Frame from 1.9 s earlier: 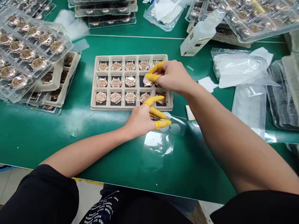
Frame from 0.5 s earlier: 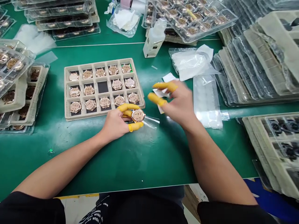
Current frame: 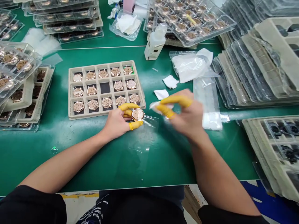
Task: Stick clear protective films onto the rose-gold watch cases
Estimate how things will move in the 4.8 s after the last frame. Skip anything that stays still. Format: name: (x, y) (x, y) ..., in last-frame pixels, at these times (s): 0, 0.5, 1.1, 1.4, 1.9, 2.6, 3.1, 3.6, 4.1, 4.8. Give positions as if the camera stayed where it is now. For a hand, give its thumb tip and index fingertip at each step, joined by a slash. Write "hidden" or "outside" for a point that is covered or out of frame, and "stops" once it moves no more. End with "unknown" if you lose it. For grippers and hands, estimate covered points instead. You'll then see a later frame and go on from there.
rose-gold watch case: (138, 114) (137, 115) (138, 116) (140, 117) (142, 121) (138, 115) stops
crumpled white wiping cloth: (156, 106) (146, 113) (152, 121) (157, 98) stops
small yellow and white squeegee pad: (167, 107) (167, 107) (167, 107) (167, 107) (167, 107) (167, 107) (167, 107) (167, 107) (167, 107) (155, 112)
left hand: (142, 125)/(139, 108) (141, 127)/(140, 111) (141, 127)/(140, 111) (143, 127)/(141, 110) (144, 131)/(145, 115) (143, 126)/(140, 109) stops
right hand: (158, 102)/(160, 100) (141, 113)/(140, 113) (138, 115)/(139, 116) (151, 106)/(151, 96) (153, 115)/(150, 115) (155, 109)/(154, 107) (142, 114)/(143, 116) stops

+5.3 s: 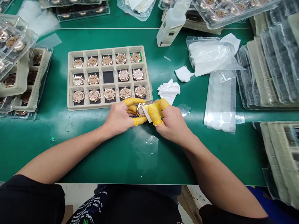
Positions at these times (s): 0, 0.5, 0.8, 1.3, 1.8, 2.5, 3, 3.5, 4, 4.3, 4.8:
rose-gold watch case: (141, 110) (143, 109) (141, 109) (144, 109) (122, 70) (113, 74) (107, 77) stops
rose-gold watch case: (93, 79) (93, 79) (93, 79) (93, 79) (93, 79) (90, 69) (142, 111) (144, 108) (141, 109) stops
crumpled white wiping cloth: (169, 90) (169, 90) (169, 90) (169, 90) (169, 90) (169, 90) (169, 90) (171, 87) (147, 108) (151, 107) (158, 115)
small yellow and white squeegee pad: (149, 112) (169, 99) (150, 109) (177, 102) (180, 101) (183, 101) stops
left hand: (147, 123)/(147, 104) (147, 121)/(145, 103) (145, 122)/(147, 104) (148, 121)/(147, 103) (149, 119)/(149, 107) (140, 116)/(141, 114) (148, 123)/(147, 103) (147, 121)/(146, 103) (145, 121)/(146, 103) stops
right hand: (148, 115)/(154, 116) (163, 109)/(160, 108) (156, 113)/(150, 119) (171, 97)/(171, 86) (125, 73)/(123, 68) (94, 76)/(92, 68) (137, 112)/(145, 96) (173, 85)/(173, 84) (145, 107)/(142, 108) (144, 106)/(144, 106) (143, 105)/(143, 105)

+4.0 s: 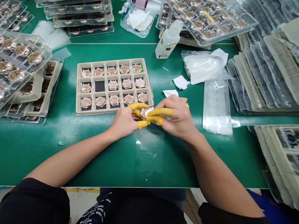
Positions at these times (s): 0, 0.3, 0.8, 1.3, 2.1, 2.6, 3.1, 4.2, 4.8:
crumpled white wiping cloth: (150, 113) (154, 112) (161, 119) (159, 118) (171, 90) stops
small yellow and white squeegee pad: (183, 106) (183, 106) (183, 106) (183, 106) (183, 106) (183, 106) (183, 106) (183, 106) (157, 109)
right hand: (149, 112)/(146, 113) (148, 111)/(147, 111) (147, 110)/(147, 110) (145, 110)/(144, 110) (162, 111)/(160, 109) (171, 101)/(169, 103) (149, 114)/(149, 112) (171, 102)/(176, 95) (163, 114)/(158, 113)

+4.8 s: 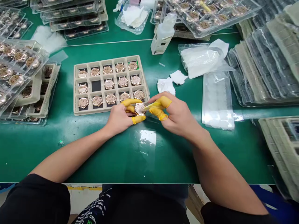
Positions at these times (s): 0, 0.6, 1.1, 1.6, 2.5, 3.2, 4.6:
small yellow and white squeegee pad: (152, 106) (141, 107) (147, 110) (154, 108) (149, 112) (150, 111) (151, 109)
right hand: (157, 111)/(152, 110) (150, 106)/(147, 113) (147, 112)/(149, 111) (150, 110)/(151, 110) (147, 112)/(148, 112) (147, 113)/(145, 109) (150, 112)/(151, 112)

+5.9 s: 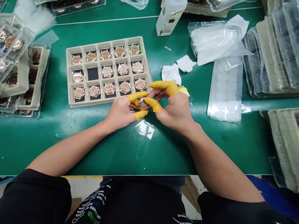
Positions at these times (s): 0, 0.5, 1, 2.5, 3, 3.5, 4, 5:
small yellow and white squeegee pad: (184, 91) (184, 91) (184, 91) (184, 91) (181, 95) (152, 105) (143, 101) (146, 102)
left hand: (146, 114)/(150, 95) (148, 116)/(148, 93) (149, 107)/(141, 97) (150, 115)/(146, 91) (149, 114)/(142, 95) (147, 115)/(145, 98) stops
right hand: (147, 101)/(148, 88) (150, 99)/(148, 94) (153, 97)/(149, 95) (149, 97)/(149, 96) (174, 99)/(179, 89) (161, 99)/(150, 107) (141, 99)/(139, 101) (150, 107)/(145, 108)

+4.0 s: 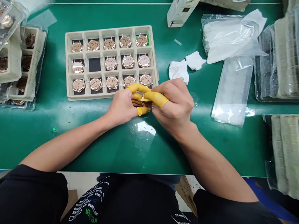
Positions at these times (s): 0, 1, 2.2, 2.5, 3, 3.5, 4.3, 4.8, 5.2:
rose-gold watch case: (146, 102) (147, 100) (98, 64) (90, 69) (91, 67) stops
rose-gold watch case: (78, 67) (78, 67) (78, 67) (78, 67) (78, 50) (149, 102) (146, 98) stops
crumpled white wiping cloth: (178, 71) (178, 71) (178, 71) (178, 71) (178, 71) (178, 71) (178, 71) (197, 59) (221, 57)
small yellow and white squeegee pad: (147, 98) (150, 99) hidden hidden (182, 88) stops
left hand: (150, 112)/(150, 94) (151, 113)/(151, 94) (142, 114)/(159, 116) (144, 116)/(154, 123) unknown
right hand: (147, 95)/(144, 98) (155, 105)/(149, 105) (106, 62)/(102, 59) (91, 64)/(90, 62) (81, 66)/(78, 56) (141, 103)/(147, 88) (184, 70)/(185, 66) (204, 64)/(206, 56) (234, 40)/(226, 48)

